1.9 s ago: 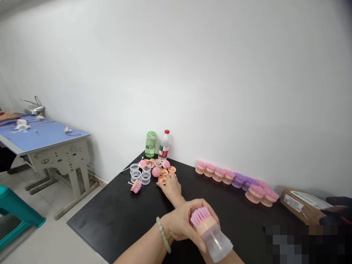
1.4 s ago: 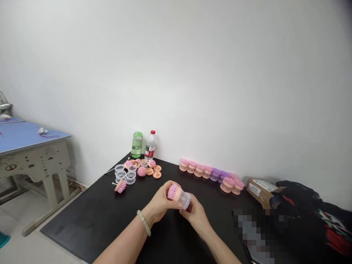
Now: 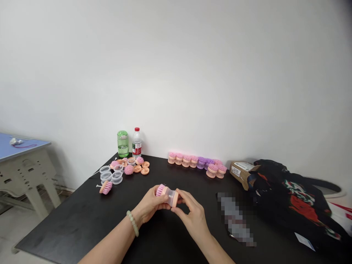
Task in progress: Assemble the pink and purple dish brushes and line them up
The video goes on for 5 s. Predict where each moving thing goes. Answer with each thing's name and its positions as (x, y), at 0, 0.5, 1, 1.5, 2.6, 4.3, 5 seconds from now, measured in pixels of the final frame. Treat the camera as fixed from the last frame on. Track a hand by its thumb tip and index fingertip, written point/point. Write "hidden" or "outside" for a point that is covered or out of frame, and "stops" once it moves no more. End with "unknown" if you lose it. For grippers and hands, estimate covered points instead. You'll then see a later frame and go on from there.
pink dish brush with clear body: (166, 194) (165, 197) (164, 199) (164, 197) (165, 196) (202, 168) (202, 168)
peach end cap: (175, 199) (172, 200) (169, 201) (171, 201) (175, 198) (201, 172) (201, 172)
pink brush head: (106, 188) (106, 188) (106, 188) (106, 188) (106, 188) (106, 188) (134, 190)
clear plastic brush body: (106, 177) (106, 177) (106, 177) (106, 177) (106, 177) (106, 177) (148, 187)
clear plastic brush body: (117, 177) (117, 177) (117, 177) (117, 177) (117, 177) (117, 177) (130, 180)
left hand: (171, 196)/(170, 193) (171, 194)/(172, 201) (170, 193)/(171, 205) (172, 197)/(169, 197) (174, 208)/(168, 191) (164, 205)/(168, 184) (135, 189)/(131, 178)
right hand: (174, 204)/(176, 191) (177, 205)/(173, 194) (178, 207)/(168, 200) (173, 209)/(175, 193) (177, 199)/(177, 188) (195, 171)/(199, 173) (177, 194)/(177, 189)

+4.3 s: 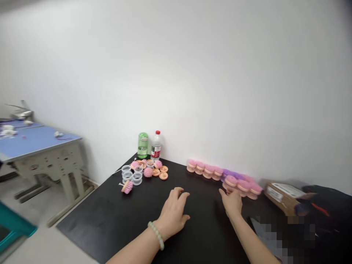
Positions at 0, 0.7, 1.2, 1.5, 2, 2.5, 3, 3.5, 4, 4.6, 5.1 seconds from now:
pink brush head: (127, 187) (154, 195) (177, 202) (183, 208) (216, 207) (201, 214) (209, 219) (208, 228) (211, 219) (211, 218) (209, 217)
clear plastic brush body: (128, 177) (168, 194) (201, 208) (201, 212) (199, 215) (194, 215) (194, 215) (192, 221) (197, 214) (197, 213) (195, 212)
clear plastic brush body: (137, 178) (150, 183) (192, 197) stops
left hand: (186, 218)/(191, 196) (154, 194)/(150, 182) (174, 214)/(181, 193) (183, 215)/(182, 202) (195, 219)/(189, 202) (197, 222)/(196, 211) (203, 220)/(200, 209) (199, 211)/(198, 219) (202, 225)/(201, 200) (194, 205)/(198, 199) (191, 197)/(196, 207)
right hand: (220, 185)/(224, 187) (198, 207)/(198, 202) (199, 210)/(196, 197) (198, 216)/(199, 199) (209, 209)/(213, 196) (198, 221)/(196, 202) (199, 227)/(205, 206) (201, 230)/(200, 214) (199, 224)/(205, 202) stops

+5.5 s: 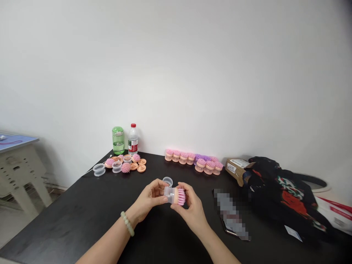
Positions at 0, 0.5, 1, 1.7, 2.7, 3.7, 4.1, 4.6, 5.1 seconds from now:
pink brush head: (180, 197) (178, 195) (177, 195) (175, 194) (175, 194) (175, 197) (181, 193) (175, 202) (117, 168)
clear plastic brush body: (169, 195) (168, 193) (166, 194) (166, 196) (166, 195) (164, 197) (171, 196) (166, 205) (128, 169)
left hand: (170, 200)/(168, 188) (169, 199)/(167, 184) (169, 192)/(168, 192) (168, 191)/(169, 191) (169, 191)/(171, 193) (172, 203)/(165, 192) (169, 199)/(165, 188) (176, 220)/(174, 199) (130, 166)/(122, 163)
right hand: (173, 204)/(177, 185) (173, 201)/(178, 184) (173, 203)/(175, 187) (174, 202)/(174, 188) (173, 202)/(174, 185) (172, 203)/(173, 188) (178, 195)/(182, 182) (174, 205)/(175, 188) (164, 193)/(162, 187)

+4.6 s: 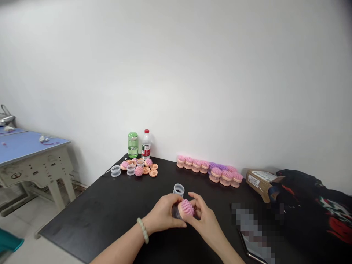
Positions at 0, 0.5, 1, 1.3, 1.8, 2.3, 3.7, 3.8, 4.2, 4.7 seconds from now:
pink brush head: (186, 209) (132, 169) (134, 172) (140, 173) (172, 195) (172, 197) (172, 198) (172, 198) (172, 200) (173, 201)
clear plastic brush body: (178, 212) (142, 171) (142, 173) (148, 174) (181, 203) (180, 204) (180, 203) (180, 203) (181, 206) (180, 212)
peach end cap: (146, 170) (149, 172) (151, 174) (157, 181) (186, 207) (186, 209) (186, 205) (187, 205) (187, 211) (186, 215)
left hand: (187, 228)/(186, 206) (144, 168)/(136, 165) (142, 169)/(135, 169) (148, 171)/(139, 168) (184, 203)/(179, 194) (184, 207)/(176, 200) (186, 208)/(178, 199) (186, 208)/(177, 199) (188, 212)/(179, 202) (186, 205)/(180, 207)
right hand: (185, 212)/(187, 195) (176, 199)/(174, 192) (150, 177)/(151, 173) (157, 183)/(156, 175) (180, 217)/(182, 199) (184, 213)/(185, 201) (189, 217)/(187, 197) (189, 215)/(187, 197) (191, 217)/(187, 200) (191, 218)/(184, 208)

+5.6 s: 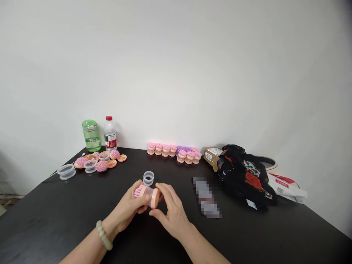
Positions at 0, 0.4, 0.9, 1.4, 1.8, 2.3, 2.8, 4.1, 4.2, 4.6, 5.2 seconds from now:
pink brush head: (140, 191) (139, 192) (142, 190) (143, 200) (142, 191) (141, 202) (141, 209) (139, 213) (140, 214) (144, 193) (138, 196)
clear plastic brush body: (149, 195) (146, 195) (151, 192) (147, 199) (152, 192) (153, 201) (153, 206) (147, 209) (148, 209) (152, 196) (148, 198)
peach end cap: (155, 198) (153, 198) (157, 193) (153, 203) (158, 193) (158, 200) (158, 205) (154, 207) (155, 205) (158, 196) (151, 198)
left hand: (152, 191)/(145, 194) (150, 187)/(147, 191) (150, 191)/(149, 183) (149, 184)/(149, 199) (151, 197)/(148, 186) (156, 212)/(152, 195) (157, 223)/(152, 196) (99, 165)/(98, 161) (101, 168)/(101, 162) (149, 198)/(149, 184) (148, 203)/(145, 191)
right hand: (150, 211)/(156, 185) (151, 206)/(152, 189) (152, 202)/(155, 184) (158, 204)/(146, 197) (154, 201)/(155, 187) (163, 186)/(153, 206) (156, 195)/(153, 207) (150, 209)/(148, 198) (150, 205)/(150, 196) (151, 202)/(155, 190) (150, 211)/(149, 191)

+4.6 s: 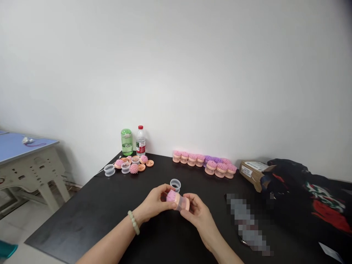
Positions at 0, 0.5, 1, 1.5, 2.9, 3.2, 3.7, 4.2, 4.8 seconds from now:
pink brush head: (173, 198) (168, 200) (193, 171) (202, 165) stops
clear plastic brush body: (181, 203) (176, 204) (193, 176) (201, 169) stops
clear plastic brush body: (175, 186) (175, 186) (175, 186) (175, 186) (175, 186) (175, 186) (175, 186) (174, 186) (176, 203)
peach end cap: (186, 205) (180, 206) (193, 180) (200, 171) stops
pink brush head: (134, 169) (134, 169) (134, 169) (134, 169) (165, 193) (169, 214) (157, 232) (188, 200) (187, 202)
clear plastic brush body: (125, 168) (125, 168) (125, 168) (125, 168) (131, 170) (150, 177) (181, 177) stops
left hand: (178, 205)/(176, 191) (177, 210)/(172, 198) (166, 202)/(169, 185) (160, 199)/(165, 183) (134, 180)/(132, 171) (142, 188)/(144, 179) (156, 187)/(162, 180) (176, 193)/(176, 183) (187, 213)/(184, 196)
right hand: (180, 210)/(183, 198) (178, 219)/(177, 198) (191, 177)/(194, 176) (200, 169)/(203, 170) (187, 195)/(189, 189) (179, 203)/(176, 194) (162, 237)/(153, 231) (185, 206)/(185, 192) (183, 209)/(186, 195)

